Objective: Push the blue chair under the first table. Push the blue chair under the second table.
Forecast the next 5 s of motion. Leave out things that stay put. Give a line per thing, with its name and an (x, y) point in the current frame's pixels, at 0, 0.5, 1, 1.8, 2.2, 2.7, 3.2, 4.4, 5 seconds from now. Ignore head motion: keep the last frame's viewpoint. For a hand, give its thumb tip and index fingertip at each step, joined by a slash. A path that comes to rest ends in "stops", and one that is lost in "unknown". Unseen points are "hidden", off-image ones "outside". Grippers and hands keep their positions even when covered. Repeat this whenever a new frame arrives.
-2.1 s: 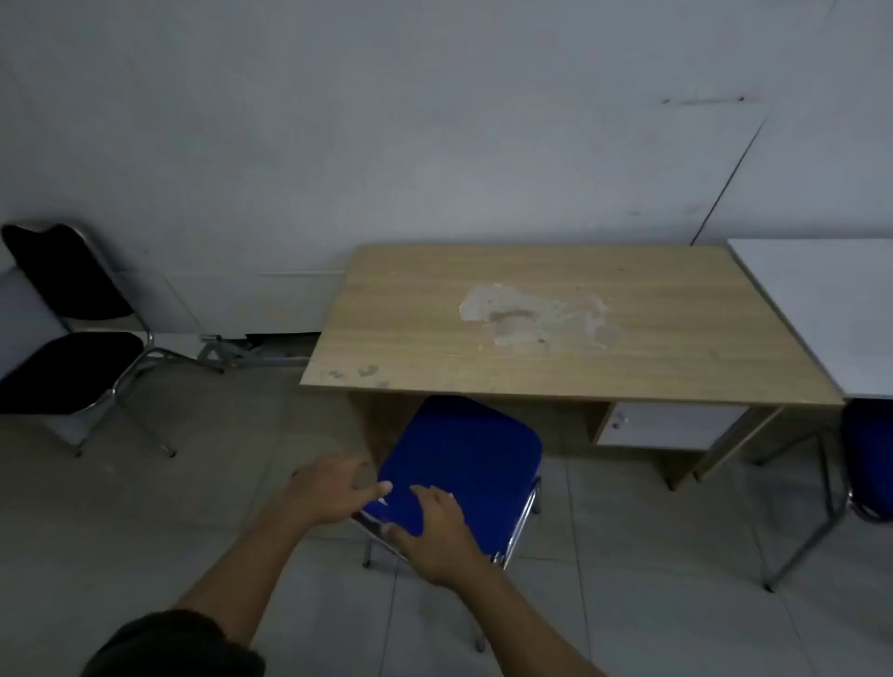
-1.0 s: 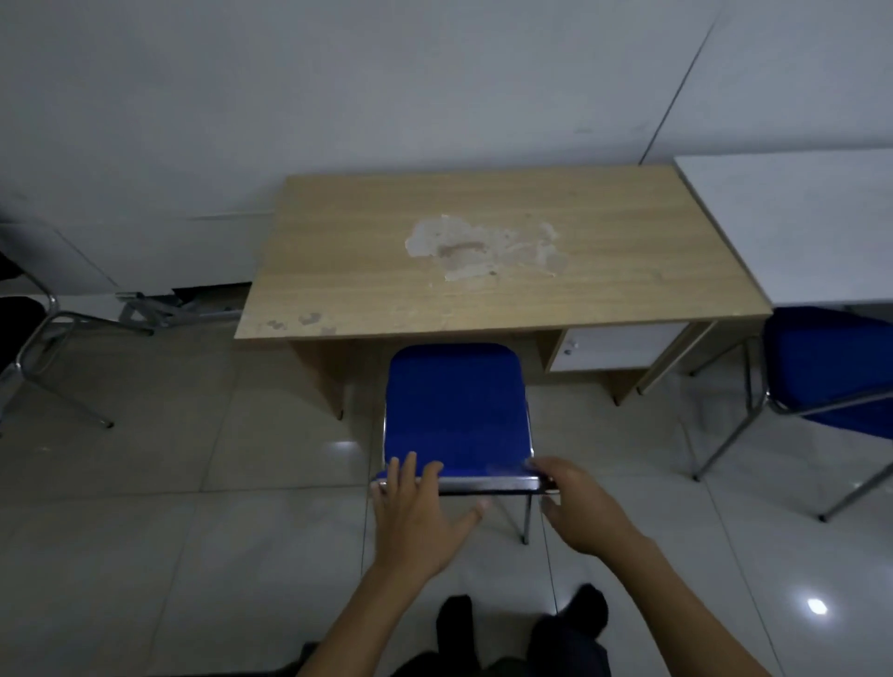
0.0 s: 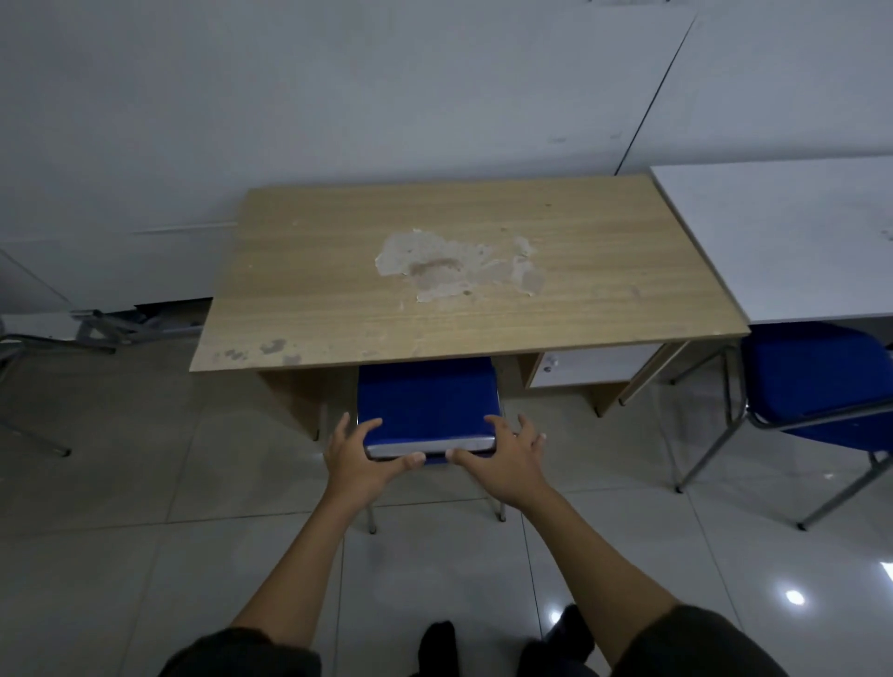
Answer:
blue padded chair with chrome frame: (430, 409) (414, 397) (418, 395) (448, 388) stops
blue padded chair with chrome frame: (820, 388) (820, 388) (820, 388) (820, 388) (820, 388) (831, 390) (792, 393) (776, 384) (762, 370)
left hand: (422, 453)/(382, 420) (407, 370)/(367, 352) (411, 356)/(378, 350) outside outside outside outside outside outside
right hand: (449, 450)/(485, 417) (430, 368)/(468, 349) (442, 362)/(475, 338) outside outside outside outside outside outside

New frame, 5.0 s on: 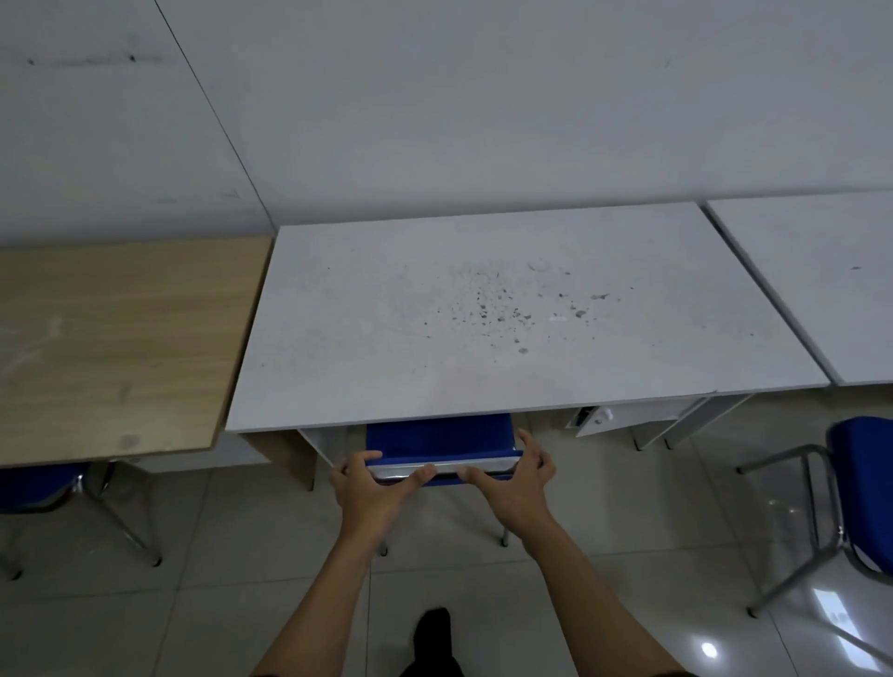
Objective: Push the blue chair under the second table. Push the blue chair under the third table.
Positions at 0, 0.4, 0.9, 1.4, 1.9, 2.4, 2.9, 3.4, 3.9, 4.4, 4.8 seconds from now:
blue padded chair with chrome frame: (442, 447) (446, 448) (446, 445) (437, 418) stops
blue padded chair with chrome frame: (865, 496) (865, 496) (865, 496) (865, 496) (865, 496) (865, 496) outside outside outside outside outside
left hand: (433, 469)/(382, 453) (430, 427)/(384, 416) (477, 418)/(441, 398) (875, 484)/(812, 444) outside outside outside outside outside outside outside
right hand: (460, 468)/(517, 430) (456, 427)/(511, 397) (520, 419)/(571, 400) outside outside outside outside outside outside outside outside

